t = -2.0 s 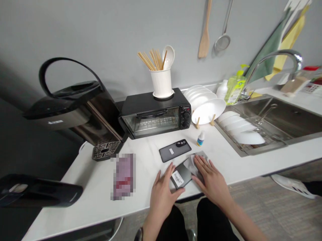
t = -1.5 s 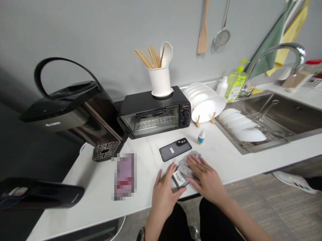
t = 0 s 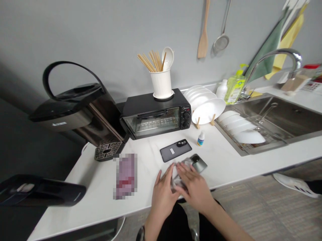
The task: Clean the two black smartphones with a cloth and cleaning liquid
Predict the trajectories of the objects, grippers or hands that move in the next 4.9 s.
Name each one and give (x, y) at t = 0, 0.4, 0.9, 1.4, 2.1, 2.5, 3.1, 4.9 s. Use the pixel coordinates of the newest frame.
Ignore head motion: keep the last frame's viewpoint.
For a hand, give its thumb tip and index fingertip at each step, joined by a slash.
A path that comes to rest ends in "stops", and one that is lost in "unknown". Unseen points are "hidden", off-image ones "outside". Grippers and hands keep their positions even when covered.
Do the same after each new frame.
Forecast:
gray cleaning cloth: (180, 173) (189, 165) (180, 174) (192, 162) (197, 162) (190, 171) (208, 155) (173, 191)
left hand: (177, 187)/(175, 164) (177, 187)/(175, 163) (176, 187)/(175, 164) (178, 188)/(175, 164) (177, 187)/(175, 164) (176, 186)/(174, 163) (180, 183)/(175, 170) (176, 183)/(180, 181)
right hand: (179, 188)/(178, 167) (187, 178)/(185, 164) (182, 184)/(178, 167) (186, 180)/(181, 164) (190, 176)/(188, 160) (190, 180)/(186, 165) (210, 159)/(204, 152) (170, 201)/(168, 178)

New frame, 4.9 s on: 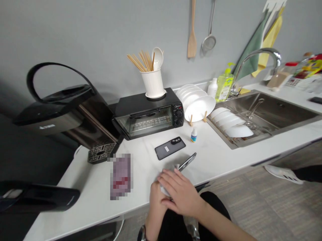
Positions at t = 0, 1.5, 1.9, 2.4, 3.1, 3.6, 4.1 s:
dark smartphone with large barcode sticker: (180, 169) (183, 161) (181, 163) (177, 168) (179, 168) (190, 164) hidden
gray cleaning cloth: (168, 186) (189, 153) (183, 152) (172, 162) (172, 166) (179, 162) (168, 170)
left hand: (171, 179)/(175, 177) (180, 165)/(182, 162) (178, 166)/(179, 162) (179, 168)/(180, 174) stops
right hand: (165, 196)/(163, 175) (192, 155)/(183, 151) (183, 154)/(182, 158) (178, 159)/(173, 160) (176, 161)/(181, 166) (179, 164)/(176, 164) (179, 169)/(173, 163)

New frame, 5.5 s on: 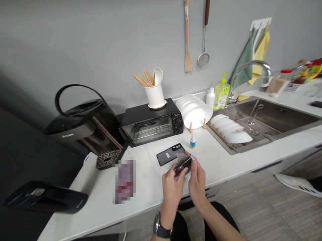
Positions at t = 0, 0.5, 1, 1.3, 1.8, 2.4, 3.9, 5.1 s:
dark smartphone with large barcode sticker: (183, 166) (181, 169) (179, 172) (178, 174) (187, 172) (181, 174) (184, 171) (181, 172)
gray cleaning cloth: (187, 159) (177, 162) (174, 166) (175, 167) (191, 159) (190, 160) (174, 176) (192, 160)
right hand: (192, 162)/(183, 159) (177, 169)/(170, 161) (177, 168)/(169, 160) (177, 169)/(173, 164) (198, 162)/(193, 163) (192, 167)/(187, 159) (175, 194)/(169, 181) (180, 181)/(182, 167)

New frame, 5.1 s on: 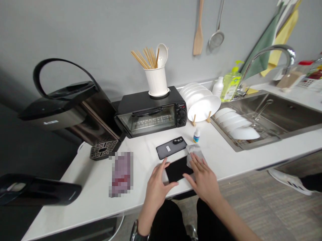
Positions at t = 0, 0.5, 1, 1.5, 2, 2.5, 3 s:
gray cleaning cloth: (195, 156) (180, 163) (176, 168) (191, 161) (197, 157) (175, 167) (175, 167)
right hand: (181, 177)/(184, 162) (174, 188)/(176, 170) (171, 192)/(172, 171) (178, 183)/(179, 166) (181, 180)/(185, 164) (170, 191)/(172, 172) (172, 185)/(172, 168)

